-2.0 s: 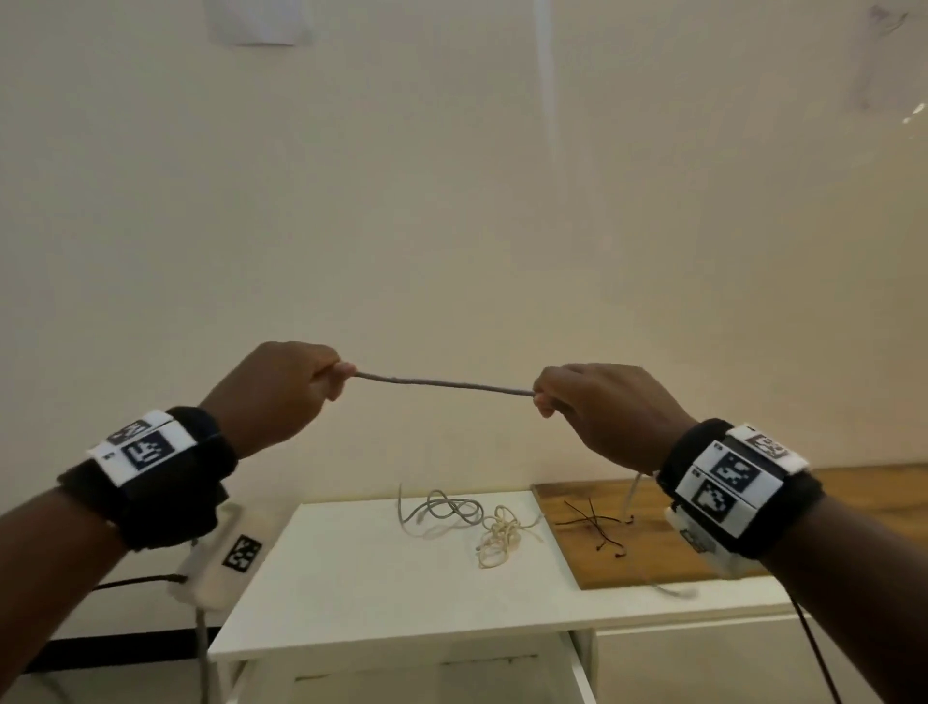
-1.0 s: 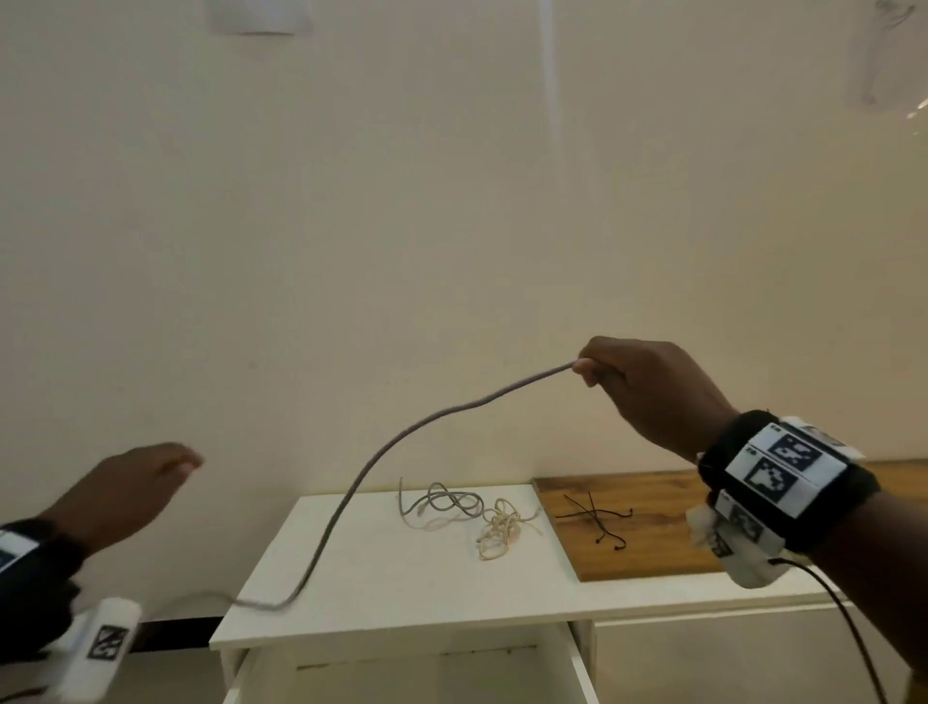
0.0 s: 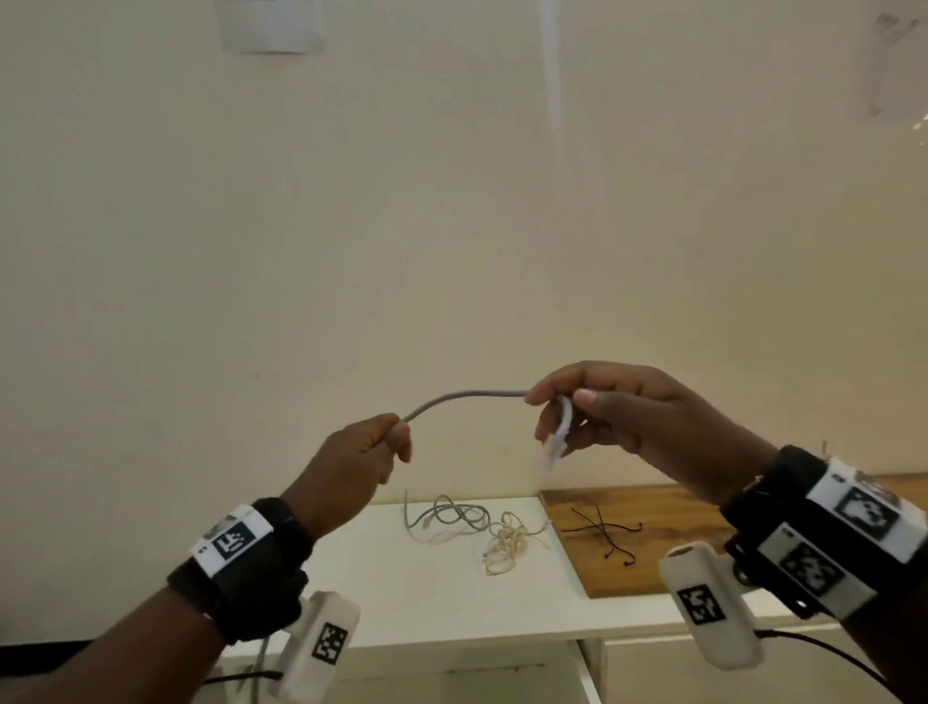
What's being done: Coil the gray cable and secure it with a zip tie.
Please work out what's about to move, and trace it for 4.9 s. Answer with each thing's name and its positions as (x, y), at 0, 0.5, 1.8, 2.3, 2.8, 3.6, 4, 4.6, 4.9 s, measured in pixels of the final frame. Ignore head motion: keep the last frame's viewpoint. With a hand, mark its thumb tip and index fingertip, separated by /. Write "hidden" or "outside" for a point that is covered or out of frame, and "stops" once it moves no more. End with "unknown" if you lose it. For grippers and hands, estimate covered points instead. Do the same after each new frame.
long gray cable: (450, 395) (547, 488) (466, 395) (623, 75) (578, 276) (446, 501) (451, 532) (392, 597) (417, 569)
left hand: (404, 425)/(407, 459) (527, 330)/(552, 367) (274, 193)/(294, 212) (212, 240)/(228, 265) (286, 344)/(304, 367) (420, 514)/(425, 526) (434, 526)/(437, 550) (375, 527)/(386, 508) (424, 565)/(439, 551)
right hand: (571, 400)/(535, 407) (589, 398)/(565, 402) (433, 645)/(424, 666) (731, 258)/(721, 245) (801, 346)/(776, 342) (474, 513)/(472, 518) (477, 555)/(463, 541) (420, 640)/(406, 625) (432, 620)/(433, 619)

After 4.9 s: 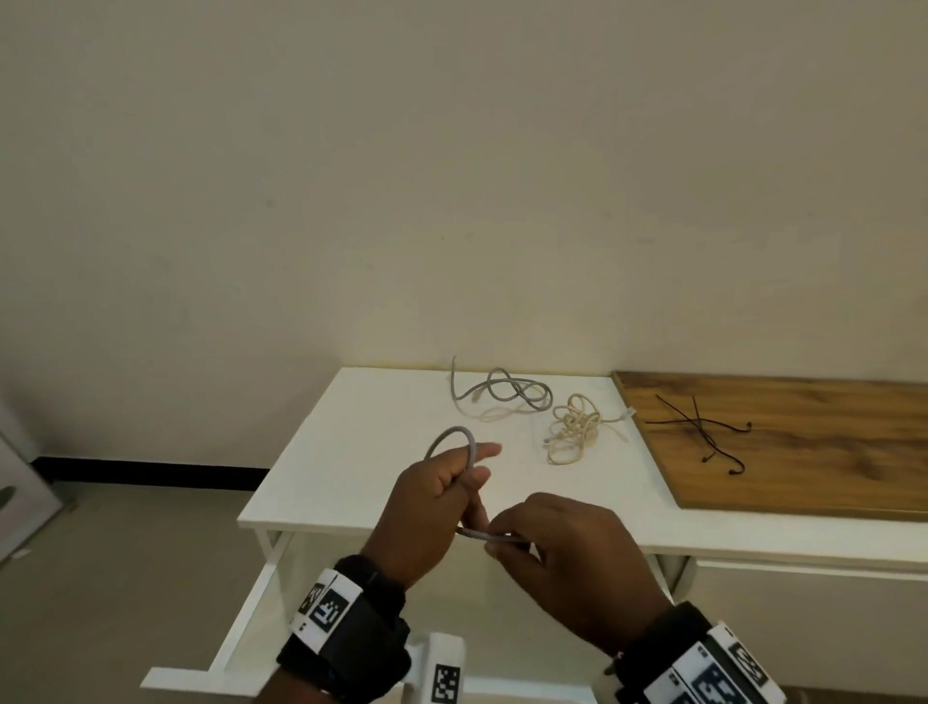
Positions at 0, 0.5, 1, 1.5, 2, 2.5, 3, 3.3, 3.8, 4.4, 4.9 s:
long gray cable: (470, 472) (496, 502) (486, 510) (549, 524) (484, 446) (456, 437) (434, 481) (450, 486) (457, 450) (413, 451) (474, 471)
left hand: (479, 465)/(501, 448) (498, 501)/(485, 529) (481, 497)/(496, 521) (546, 504)/(573, 571) (438, 412)/(452, 439) (406, 407)/(468, 388) (428, 425)/(465, 432) (448, 439)/(476, 459) (447, 437)/(429, 465) (422, 413)/(465, 419) (488, 468)/(511, 503)
right hand: (490, 548)/(491, 543) (558, 541)/(577, 576) (547, 514)/(572, 550) (604, 477)/(597, 481) (530, 503)/(515, 463) (526, 523)/(508, 493) (486, 604)/(449, 551) (460, 582)/(463, 536) (570, 488)/(569, 509) (473, 615)/(494, 608) (472, 551)/(519, 534)

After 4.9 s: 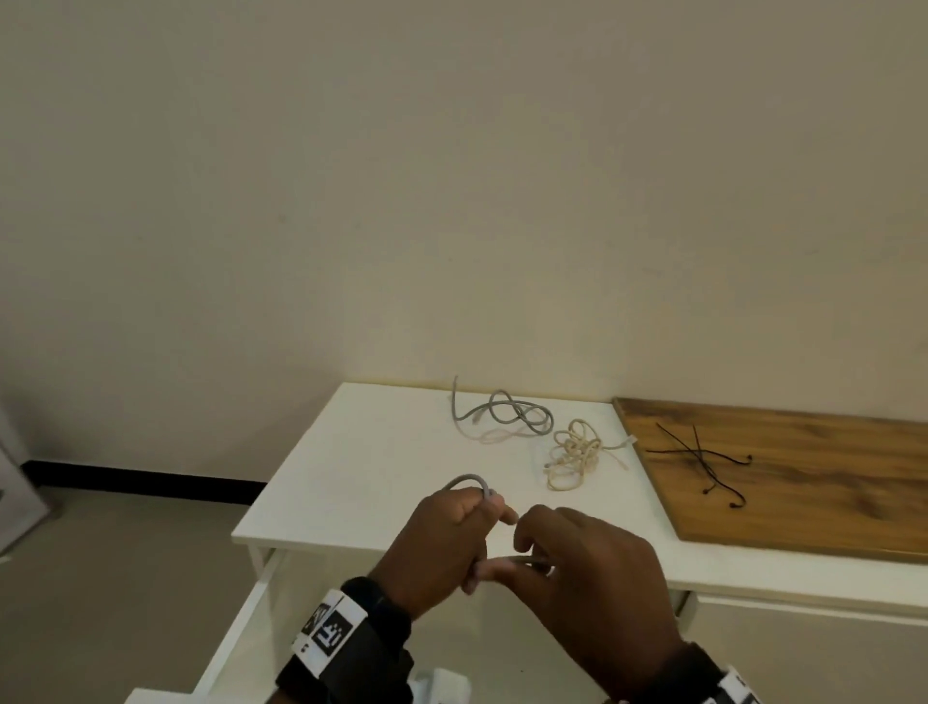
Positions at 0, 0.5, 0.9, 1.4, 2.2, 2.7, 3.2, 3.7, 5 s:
long gray cable: (478, 494) (526, 541) (538, 558) (536, 564) (433, 467) (456, 474) (502, 501) (549, 536) (430, 466)
left hand: (492, 491)/(514, 527) (512, 491)/(494, 541) (522, 494)/(512, 528) (524, 500)/(503, 544) (393, 416)/(407, 434) (477, 472)/(473, 503) (526, 514)/(499, 545) (543, 513)/(521, 569) (443, 448)/(462, 457)
right hand: (476, 575)/(522, 559) (545, 511)/(527, 498) (545, 510)/(532, 520) (568, 499)/(562, 519) (500, 580)/(484, 517) (494, 586)/(471, 566) (514, 563)/(547, 563) (588, 529)/(604, 528) (507, 582)/(491, 575)

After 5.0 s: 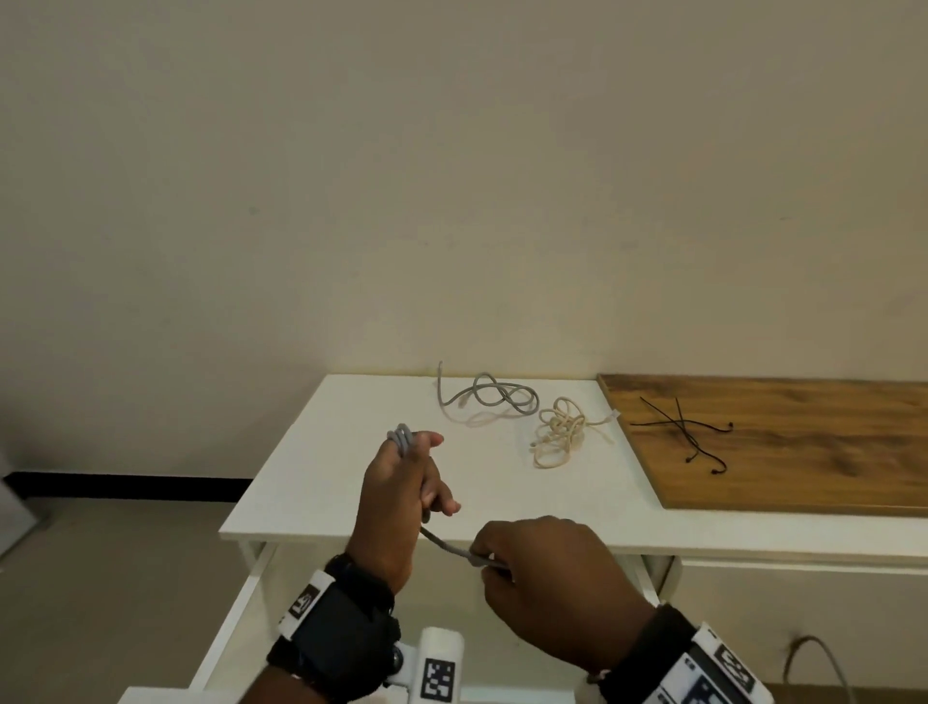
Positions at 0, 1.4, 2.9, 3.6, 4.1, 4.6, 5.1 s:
long gray cable: (406, 450) (501, 493) (386, 447) (524, 568) (491, 512) (419, 523) (472, 487)
left hand: (417, 432)/(439, 440) (473, 438)/(474, 493) (413, 444)/(408, 476) (505, 486)/(524, 560) (463, 447)/(462, 490) (398, 433)/(411, 470) (492, 479)/(484, 520)
right hand: (485, 558)/(471, 553) (573, 465)/(542, 432) (518, 524)/(500, 518) (546, 475)/(548, 467) (556, 516)/(536, 427) (461, 585)/(466, 588) (482, 553)/(498, 553)

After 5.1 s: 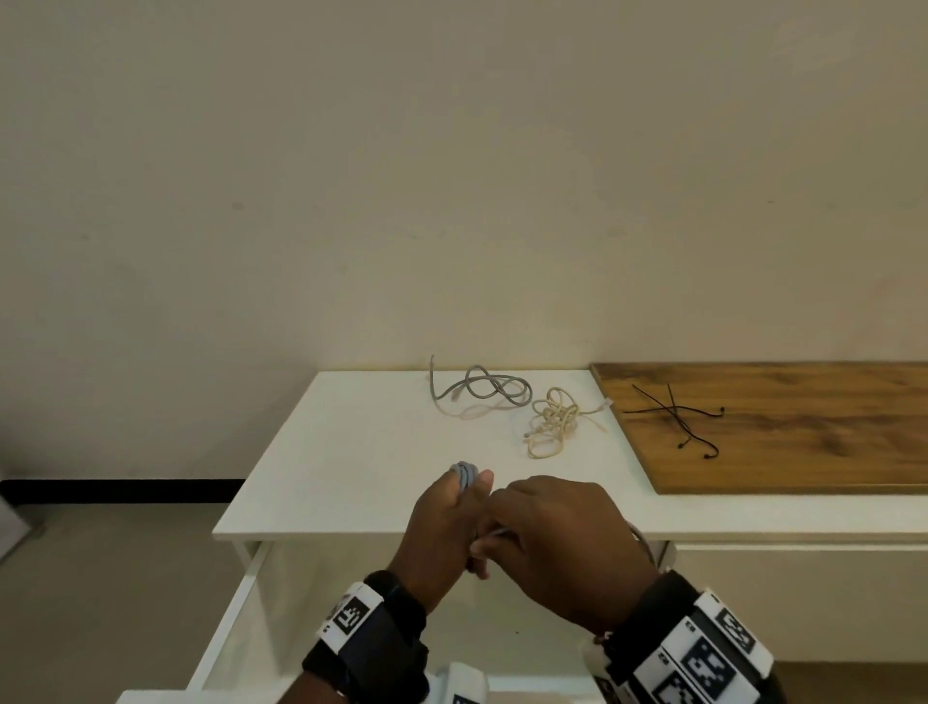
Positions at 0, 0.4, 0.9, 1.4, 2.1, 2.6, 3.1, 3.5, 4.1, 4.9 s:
long gray cable: (465, 479) (486, 510) (440, 464) (421, 470) (457, 508) (482, 515) (487, 543) (483, 557) (532, 531) (534, 545)
left hand: (486, 471)/(479, 511) (491, 461)/(490, 527) (398, 408)/(417, 444) (377, 420)/(400, 450) (453, 442)/(483, 490) (449, 453)/(507, 522) (450, 460)/(503, 523) (433, 458)/(492, 471) (526, 506)/(548, 488) (520, 493)/(534, 531)
right hand: (477, 543)/(493, 544) (572, 447)/(550, 431) (506, 528)/(495, 436) (475, 563)/(437, 572) (452, 548)/(455, 557) (461, 544)/(457, 473) (492, 532)/(477, 490) (482, 503)/(483, 513) (552, 456)/(548, 492) (551, 466)/(551, 496)

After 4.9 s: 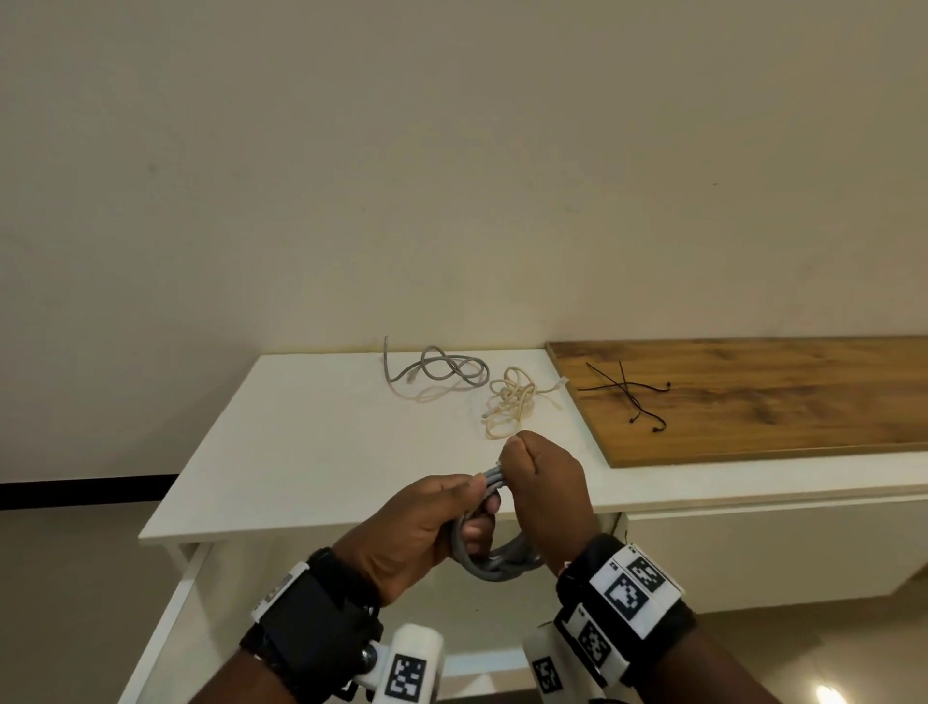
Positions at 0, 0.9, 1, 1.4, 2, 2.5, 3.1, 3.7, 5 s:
long gray cable: (496, 528) (458, 476) (459, 478) (449, 474) (424, 472) (431, 457) (466, 480) (467, 483) (411, 458)
black zip tie: (619, 386) (619, 386) (616, 385) (623, 366) (510, 432) (476, 497) (487, 544) (471, 471) (417, 443)
left hand: (481, 478)/(495, 514) (432, 432)/(436, 468) (434, 435)/(438, 470) (425, 432)/(428, 466) (399, 426)/(402, 462) (399, 410)/(412, 451) (444, 441)/(443, 442) (451, 441)/(452, 462) (376, 414)/(382, 432)
right hand: (511, 447)/(512, 478) (617, 404)/(635, 432) (626, 411)/(637, 429) (645, 415)/(646, 419) (565, 385)/(575, 380) (454, 466)/(441, 462) (455, 463)/(456, 502) (459, 473)/(449, 474) (459, 472)/(420, 459)

